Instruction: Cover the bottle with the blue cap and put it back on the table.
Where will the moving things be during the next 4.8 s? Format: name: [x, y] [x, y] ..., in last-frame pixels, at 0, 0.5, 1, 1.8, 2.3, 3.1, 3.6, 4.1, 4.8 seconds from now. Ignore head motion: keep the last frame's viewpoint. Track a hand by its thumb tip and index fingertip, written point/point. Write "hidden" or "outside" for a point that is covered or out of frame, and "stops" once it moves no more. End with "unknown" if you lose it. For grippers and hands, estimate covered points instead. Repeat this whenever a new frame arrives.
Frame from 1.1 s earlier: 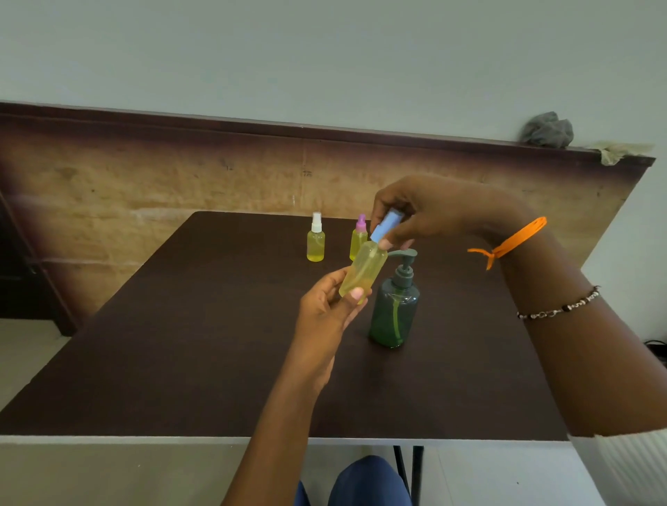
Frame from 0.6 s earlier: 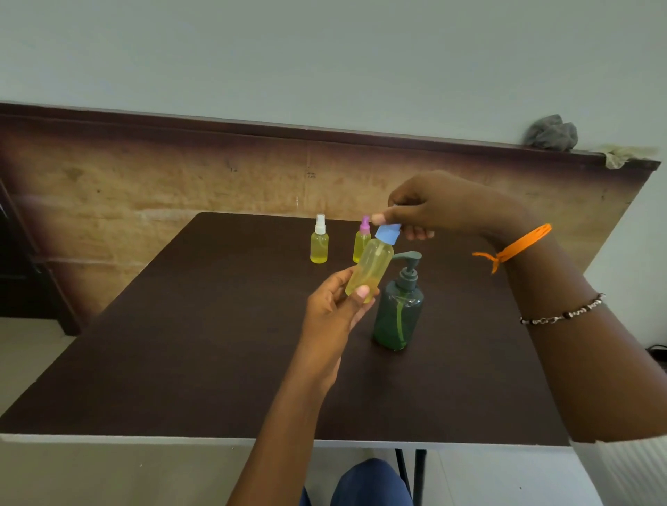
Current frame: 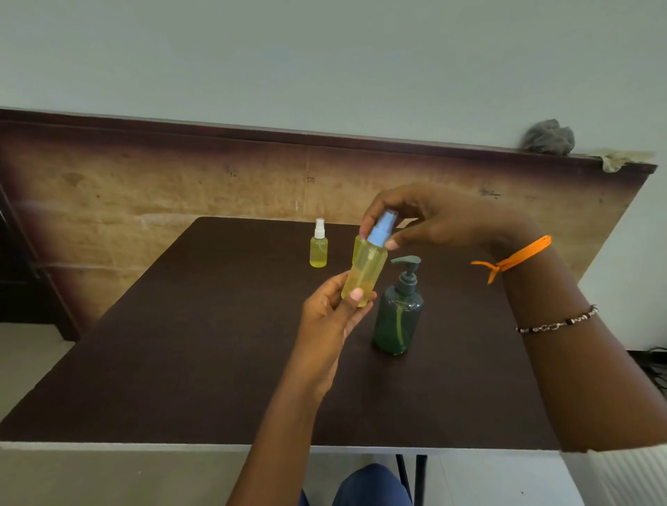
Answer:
small spray bottle with blue cap: [369, 261] [380, 261] [379, 267] [328, 253] [284, 234] [269, 242] stops
left hand: [362, 287]/[365, 269] [357, 281]/[394, 284] [385, 307]/[401, 295] [331, 286]/[325, 260] [262, 250]/[258, 237] [252, 248]/[251, 236] [262, 251]/[260, 237] [266, 251]/[265, 236] [271, 252]/[269, 237]
right hand: [383, 250]/[364, 233] [379, 231]/[363, 220] [379, 227]/[355, 230] [313, 258]/[311, 238] [274, 239]/[281, 232] [260, 253]/[269, 243] [311, 255]/[329, 244] [333, 252]/[351, 243] [342, 255]/[358, 248]

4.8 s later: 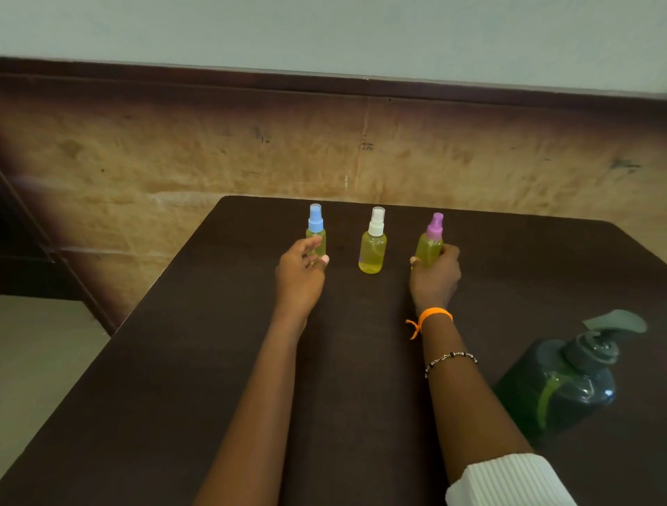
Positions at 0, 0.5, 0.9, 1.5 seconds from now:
dark green pump bottle: [559, 383] [559, 383] [559, 383] [502, 303]
left hand: [323, 258]/[319, 235] [384, 304]/[382, 281] [510, 385]/[518, 353] [449, 313]/[460, 292]
right hand: [417, 258]/[440, 248] [423, 338]/[422, 310] [574, 433]/[641, 405] [467, 318]/[519, 279]

